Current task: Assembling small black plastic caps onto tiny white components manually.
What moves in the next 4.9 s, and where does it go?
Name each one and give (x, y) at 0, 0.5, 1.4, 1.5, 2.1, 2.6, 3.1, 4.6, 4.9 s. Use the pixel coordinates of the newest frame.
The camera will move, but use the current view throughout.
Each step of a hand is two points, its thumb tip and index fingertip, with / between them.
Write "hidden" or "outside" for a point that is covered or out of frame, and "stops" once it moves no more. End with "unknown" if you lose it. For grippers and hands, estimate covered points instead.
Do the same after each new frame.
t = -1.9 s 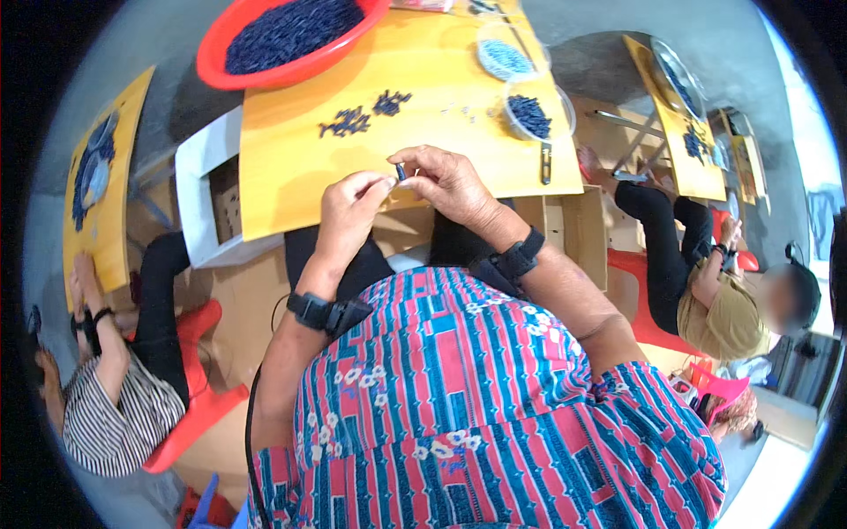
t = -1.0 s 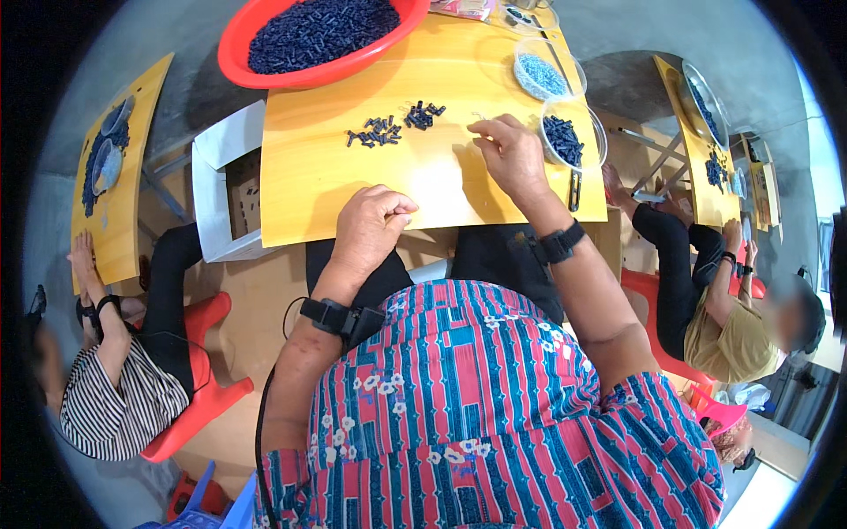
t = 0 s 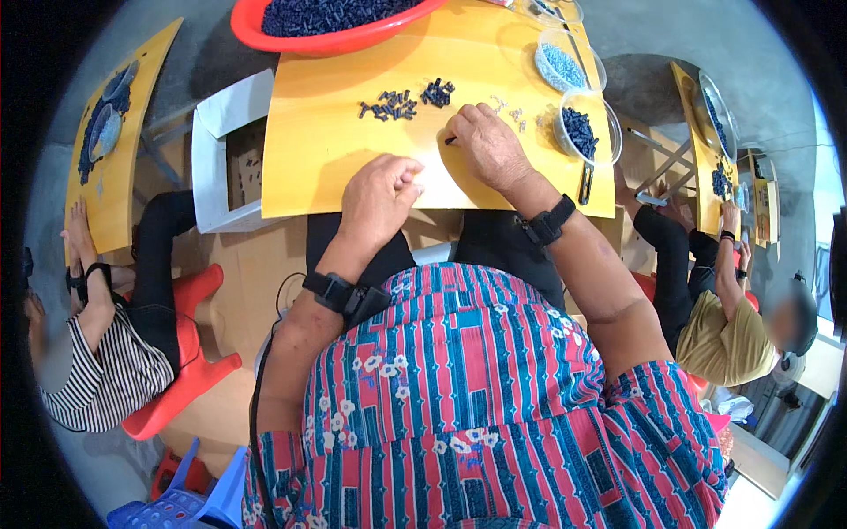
small black plastic cap: (450, 139) (418, 163) (411, 164) (411, 166) (420, 176) stops
left hand: (419, 190)/(419, 175) (413, 172)/(410, 169) (410, 174)/(408, 167) (409, 175)/(406, 168) (419, 184)/(416, 179) stops
right hand: (464, 139)/(458, 133) (429, 171)/(423, 158) (420, 167)/(416, 160) (423, 170)/(417, 162) (487, 138)/(489, 129) (498, 127)/(493, 118) (495, 129)/(493, 124) (460, 162)/(456, 143) (458, 160)/(444, 142)

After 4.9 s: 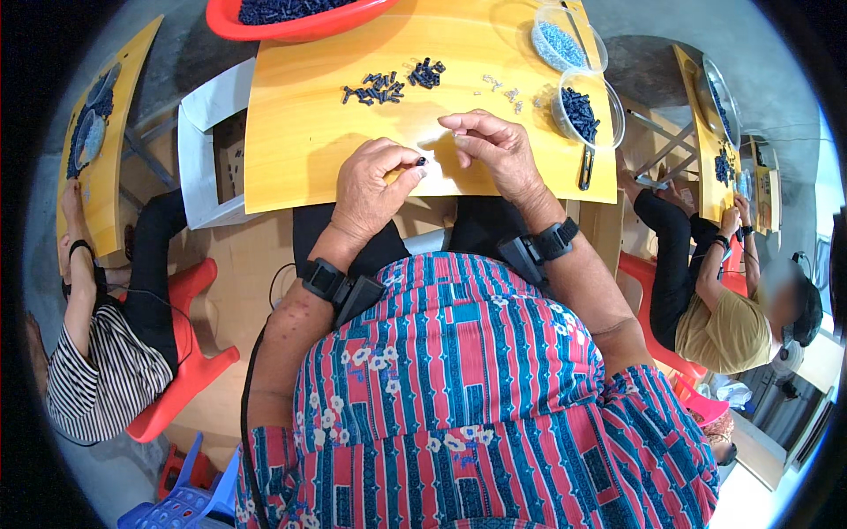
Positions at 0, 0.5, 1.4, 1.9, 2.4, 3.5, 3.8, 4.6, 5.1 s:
tiny metal spring: (459, 133) (466, 126) (466, 126) (470, 125) (462, 128) (434, 162) hidden hidden hidden
right hand: (457, 141)/(442, 123) (471, 125)/(454, 115) (472, 127)/(457, 116) (477, 127)/(469, 118) (468, 132)/(461, 124) (447, 157)/(431, 133) (444, 159)/(429, 138) (442, 160)/(431, 149) (444, 154)/(437, 150)

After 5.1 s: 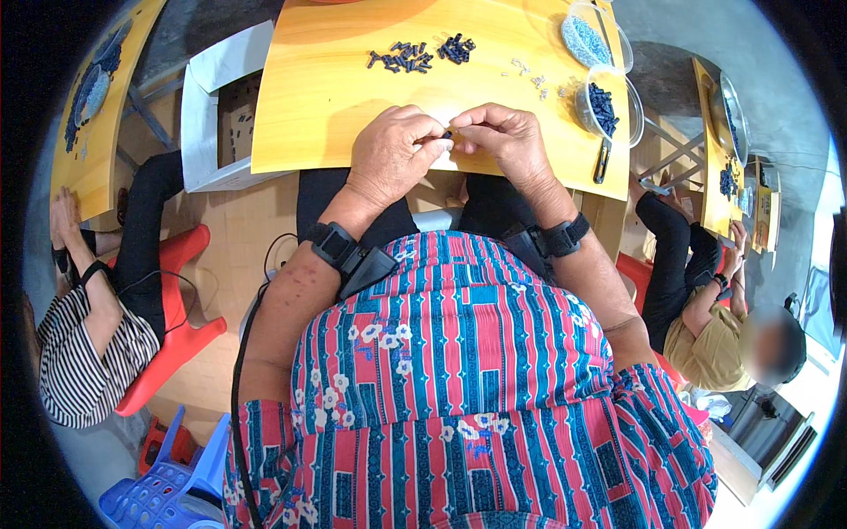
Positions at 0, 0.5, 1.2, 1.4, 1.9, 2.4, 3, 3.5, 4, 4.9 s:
small black plastic cap: (447, 134) (447, 136) (445, 125) (444, 125) (440, 131) (443, 131) (451, 143) (437, 143) (427, 132) (420, 129)
small dark plastic lever piece: hidden hidden hidden hidden hidden (425, 72) (423, 81) (420, 89) (422, 101) (426, 123)
left hand: (444, 144)/(435, 139) (444, 146)/(435, 141) (442, 137)/(436, 137) (442, 135)/(438, 135) (441, 138)/(430, 142) (441, 138)/(435, 132) (449, 152)/(443, 144) (437, 152)/(431, 146) (427, 141)/(422, 136) (417, 140)/(412, 132)
right hand: (461, 131)/(454, 127) (456, 131)/(449, 129) (457, 133)/(449, 124) (461, 132)/(451, 123) (459, 138)/(445, 127) (450, 83)/(446, 74) (440, 80)/(440, 77) (428, 87)/(418, 85) (445, 109)/(432, 96) (432, 116)/(417, 110)

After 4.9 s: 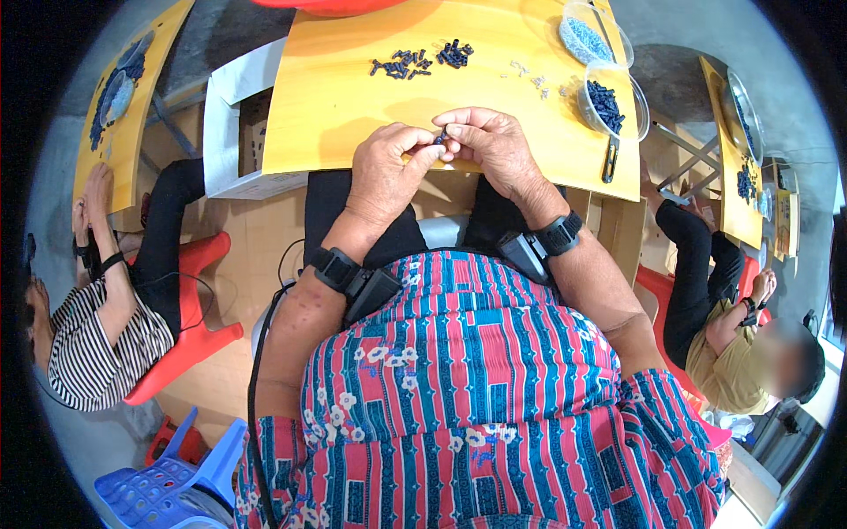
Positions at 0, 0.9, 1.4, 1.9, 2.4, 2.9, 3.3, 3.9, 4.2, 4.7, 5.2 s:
left hand: (435, 151)/(430, 143) (440, 148)/(435, 144) (437, 144)/(433, 142) (437, 141)/(434, 140) (437, 143)/(438, 143) (442, 141)/(438, 133) (447, 150)/(441, 145) (447, 155)/(444, 150) (449, 160)/(444, 155) (447, 166)/(441, 161) (446, 153)/(434, 150)
right hand: (449, 127)/(435, 122) (452, 128)/(437, 122) (446, 133)/(433, 125) (450, 130)/(433, 116) (449, 132)/(433, 121) (450, 128)/(443, 122) (463, 122)/(457, 126) (450, 144)/(455, 146) (450, 150)/(459, 153) (445, 159)/(461, 162) (460, 148)/(444, 138)

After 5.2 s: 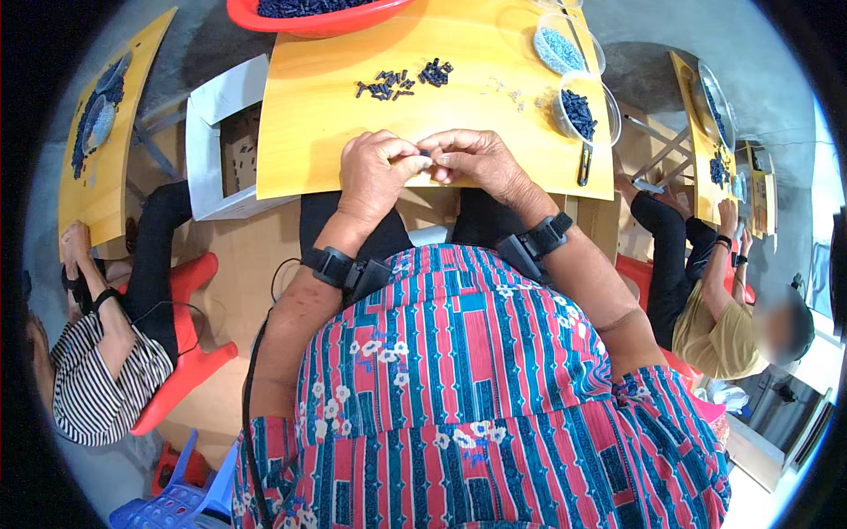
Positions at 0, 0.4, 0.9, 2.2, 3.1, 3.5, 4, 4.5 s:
small black plastic cap: hidden hidden hidden hidden (439, 93) (436, 114) (429, 133) (432, 145)
left hand: (424, 162)/(413, 160) (423, 162)/(416, 163) (405, 162)/(406, 158) (417, 173)/(421, 171) (419, 175)/(420, 173) (417, 168)/(419, 163) (419, 148)/(418, 135) (423, 149)/(417, 143)
right hand: (438, 156)/(422, 147) (432, 152)/(414, 146) (562, 101)/(562, 93) (454, 95)/(458, 76) (445, 99)/(447, 89) (447, 115)/(446, 109) (440, 135)/(440, 129) (437, 136)/(435, 130)

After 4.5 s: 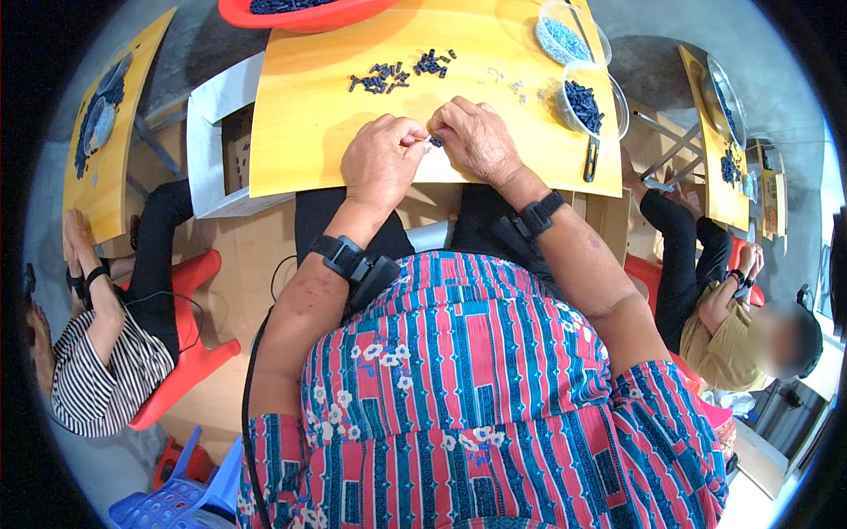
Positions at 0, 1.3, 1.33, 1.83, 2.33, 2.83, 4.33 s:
small black plastic cap: (435, 142) (417, 129) (416, 129) (425, 139) (433, 150) (437, 155) (434, 140)
left hand: (426, 145)/(421, 140) (411, 138)/(408, 128) (410, 139)/(408, 128) (412, 149)/(417, 136) (432, 157)/(427, 150) (434, 163)/(430, 155) (436, 150)/(423, 146)
right hand: (441, 133)/(439, 126) (425, 138)/(425, 128) (424, 139)/(425, 129) (426, 147)/(433, 141) (498, 91)/(496, 85) (496, 87)/(492, 85) (447, 135)/(443, 116)

